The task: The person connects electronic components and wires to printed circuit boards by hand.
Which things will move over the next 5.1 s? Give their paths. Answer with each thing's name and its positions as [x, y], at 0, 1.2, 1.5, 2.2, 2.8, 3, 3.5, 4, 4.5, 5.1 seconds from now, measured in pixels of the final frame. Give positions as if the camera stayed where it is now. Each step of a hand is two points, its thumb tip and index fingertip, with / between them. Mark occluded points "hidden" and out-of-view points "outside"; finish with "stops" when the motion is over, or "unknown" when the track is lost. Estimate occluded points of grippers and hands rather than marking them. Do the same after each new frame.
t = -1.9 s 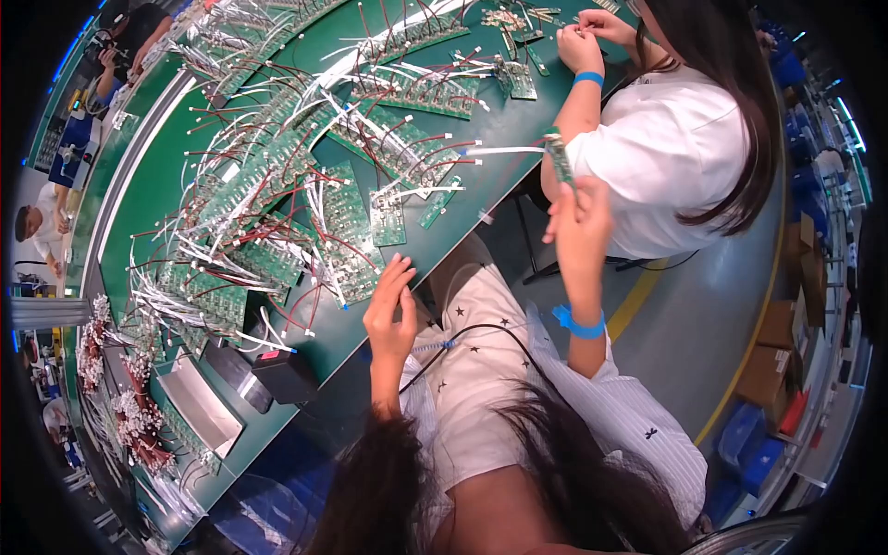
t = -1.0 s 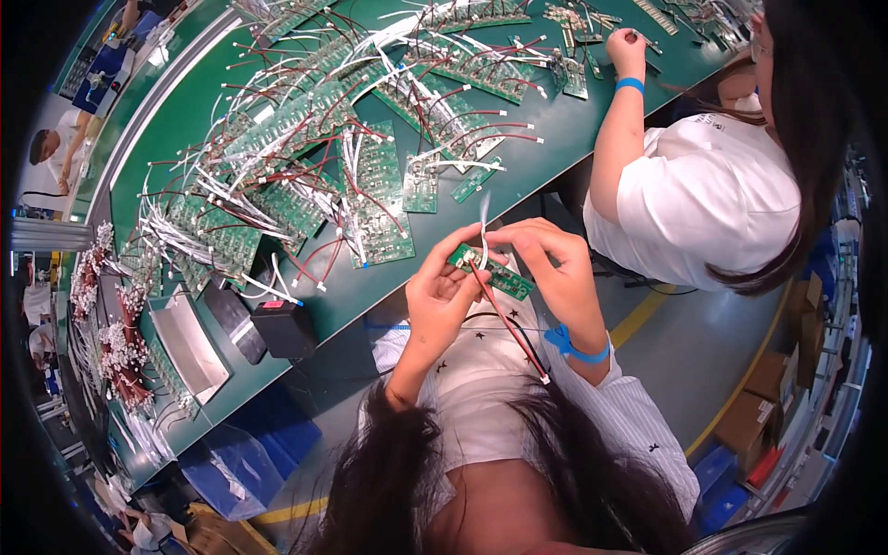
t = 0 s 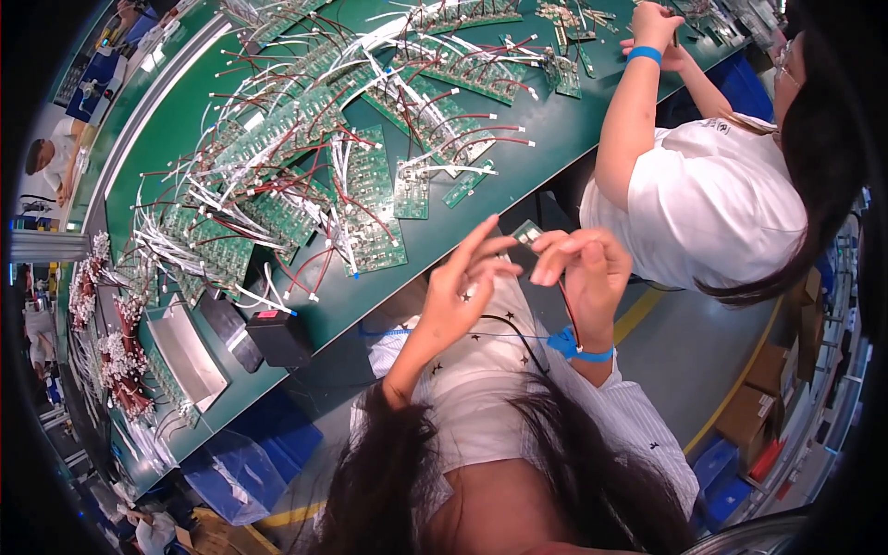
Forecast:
small green circuit board with white ribbon cable and red wire: [536, 241] [524, 268] [514, 271] [481, 284] [459, 310] [457, 317] [452, 336] [434, 339] [435, 340] hidden
narrow green circuit board with white socket: [468, 183] [450, 243] [399, 236] [367, 241] [370, 260] [364, 270] [367, 295] [389, 286] stops
left hand: [501, 275]/[497, 226] [476, 242]/[475, 230] [406, 234]/[430, 216] [385, 233]/[408, 210] [382, 249]/[410, 225] [385, 260]/[407, 230] [376, 277]/[410, 237] [376, 266]/[436, 232] stops
right hand: [589, 241]/[558, 245] [540, 250]/[518, 253] [546, 252]/[522, 257] [513, 266]/[491, 274] [469, 285]/[449, 296] [471, 293]/[451, 304] [482, 307]/[464, 320] [443, 309]/[432, 332] stops

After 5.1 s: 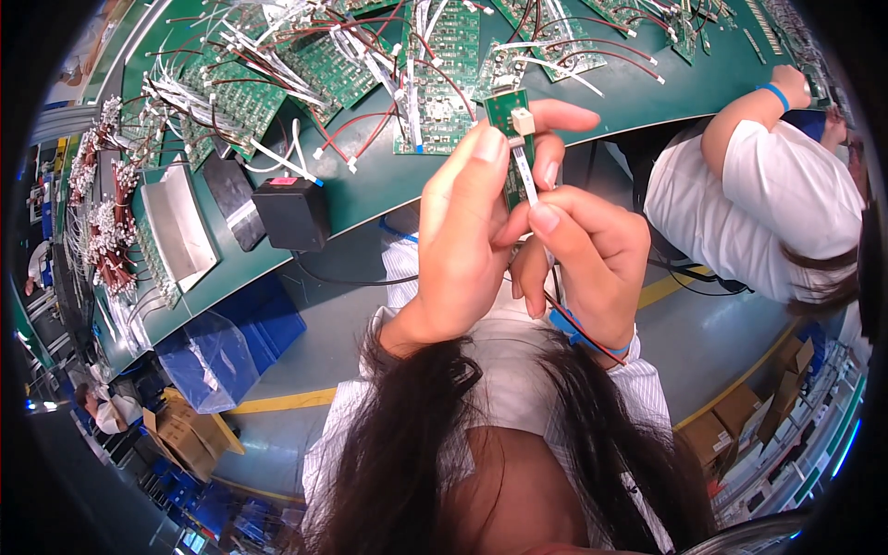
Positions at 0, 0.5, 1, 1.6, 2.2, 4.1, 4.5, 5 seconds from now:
small green circuit board with white ribbon cable and red wire: hidden hidden [541, 210] [552, 184] [549, 180] hidden [527, 239] [525, 240]
narrow green circuit board with white socket: [515, 157] [515, 155] [477, 142] [478, 158] [506, 153] [509, 135] stops
left hand: [488, 129]/[564, 117] [485, 124]/[570, 112] [502, 132]/[526, 132] [501, 130]/[532, 147] [548, 142]/[547, 152] [458, 72]/[512, 40] [461, 73]/[515, 45] [459, 79]/[509, 48]
right hand: [546, 215]/[513, 240] [546, 212]/[513, 238] [639, 161]/[581, 164] [643, 196]/[629, 173] [521, 267]/[522, 251] unknown

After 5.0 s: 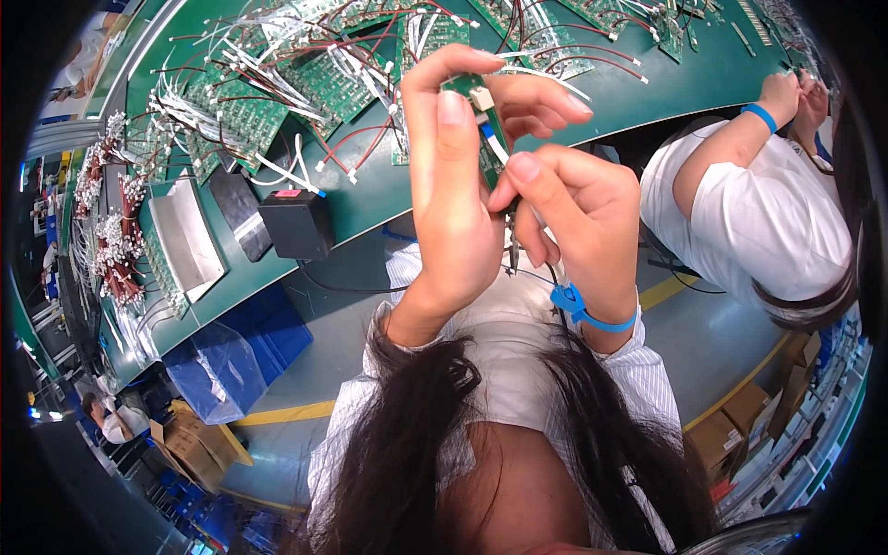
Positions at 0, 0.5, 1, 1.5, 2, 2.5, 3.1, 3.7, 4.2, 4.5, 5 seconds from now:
small green circuit board with white ribbon cable and red wire: [513, 240] [512, 241] [512, 242] [514, 246] [513, 245] [510, 247] [510, 245] [520, 232] [536, 230] [540, 234] [531, 247]
left hand: [442, 94]/[488, 61] [441, 100]/[484, 61] [447, 104]/[484, 61] [491, 123]/[471, 57] [490, 121]/[466, 56] [491, 132]/[464, 54] [455, 140]/[465, 49] [483, 122]/[455, 46] [495, 121]/[490, 56] [509, 141]/[501, 58] [461, 110]/[494, 64]
right hand: [521, 164]/[499, 205] [515, 168]/[492, 195] [515, 166]/[493, 186] [511, 174]/[495, 181] [505, 178]/[491, 177] [504, 182]/[491, 173] [503, 179]/[488, 182] [531, 188]/[509, 198] [551, 191]/[530, 197] [552, 200]/[535, 201] [534, 189]/[517, 203]

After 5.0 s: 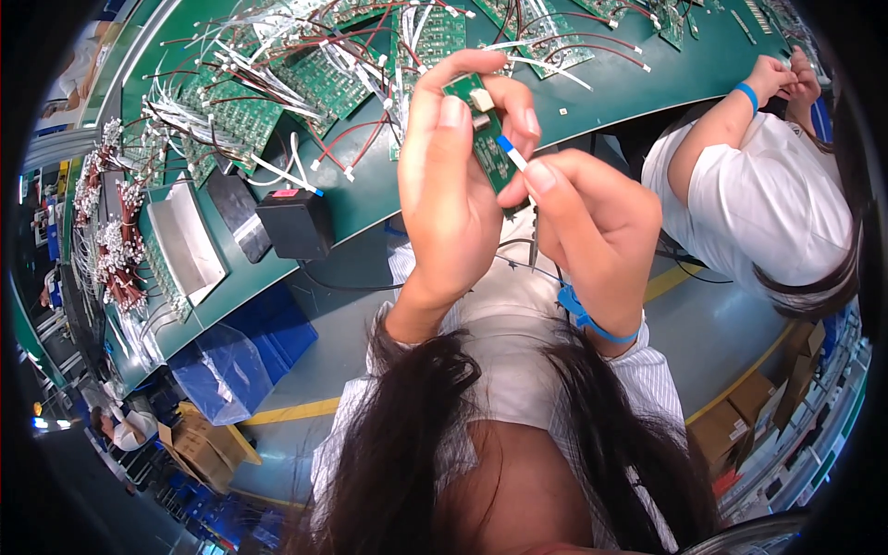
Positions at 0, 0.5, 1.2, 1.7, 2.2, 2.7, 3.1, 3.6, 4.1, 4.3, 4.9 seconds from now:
small green circuit board with white ribbon cable and red wire: [534, 243] [523, 228] [527, 227] [533, 229] hidden hidden hidden [609, 138] [640, 159] [664, 181] [604, 186]
narrow green circuit board with white socket: [490, 144] [477, 137] [480, 138] [484, 137] [478, 135] [475, 137] [476, 133] [490, 156] [517, 172] [523, 190] [504, 241]
left hand: [459, 103]/[492, 54] [434, 108]/[452, 68] [441, 108]/[463, 64] [445, 104]/[464, 63] [439, 111]/[458, 61] [436, 110]/[451, 59] [491, 136]/[445, 51] [478, 139]/[468, 52] [470, 132]/[492, 64] [434, 134]/[465, 63] [424, 147]/[478, 123]
right hand: [536, 183]/[519, 197] [509, 151]/[496, 181] [511, 158]/[503, 178] [509, 156]/[506, 173] [505, 154]/[505, 171] [508, 157]/[505, 166] [504, 166]/[514, 176] [551, 157]/[550, 142] [579, 194]/[581, 182] [612, 206]/[624, 198] [600, 228]/[602, 204]

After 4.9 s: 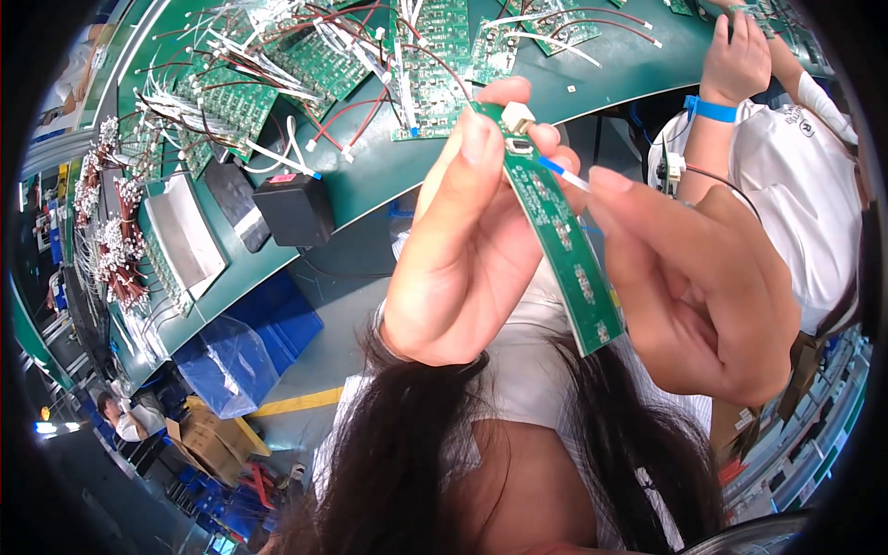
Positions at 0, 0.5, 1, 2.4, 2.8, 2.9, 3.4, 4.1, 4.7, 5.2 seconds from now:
small green circuit board with white ribbon cable and red wire: [666, 173] [712, 192] [709, 176] hidden hidden hidden [687, 170] [699, 173] [690, 179] [693, 162]
narrow green circuit board with white socket: [552, 219] [609, 233] [610, 228] [586, 170] [631, 204] [574, 169] [575, 163] [596, 153] [593, 151] [591, 140]
left hand: [477, 106]/[530, 91] [504, 121]/[578, 90] [509, 135]/[560, 85] [589, 208]/[593, 77] [583, 218]/[564, 68] [553, 201]/[528, 59] [568, 157]/[570, 69] [588, 163]/[588, 86] [598, 149]/[594, 82] [598, 133]/[594, 75]
right hand: [653, 217]/[669, 191] [652, 209]/[688, 187] [641, 217]/[684, 199] unknown

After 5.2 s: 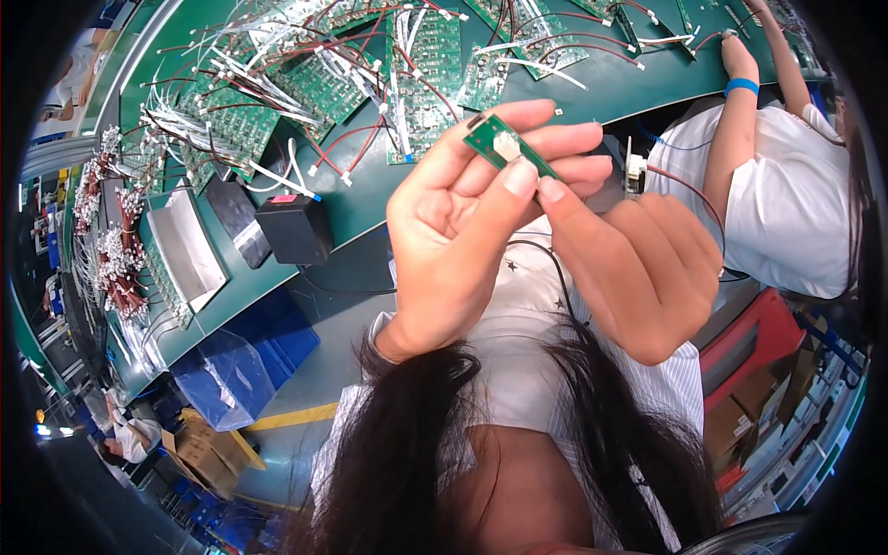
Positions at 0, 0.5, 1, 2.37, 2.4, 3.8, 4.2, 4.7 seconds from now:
small green circuit board with white ribbon cable and red wire: [629, 169] [521, 185] [500, 130] [531, 210] [528, 207] [535, 186] [554, 196] [539, 170]
narrow green circuit board with white socket: [524, 166] [485, 128] [435, 70] [462, 137] [462, 137] [517, 131] [465, 129] [484, 128]
left hand: [524, 162]/[526, 103] [486, 123]/[481, 59] [426, 48]/outside [490, 135]/[498, 109] [494, 135]/[497, 109] [510, 139]/[530, 79] [465, 137]/[475, 88] [480, 115]/[488, 86]
right hand: [573, 204]/[573, 187] [536, 192]/[576, 109] [568, 204]/[544, 165] [562, 159]/[552, 144] [558, 161]/[551, 145] [526, 153]/[541, 124] [570, 116]/[578, 102] [543, 84]/[547, 83]

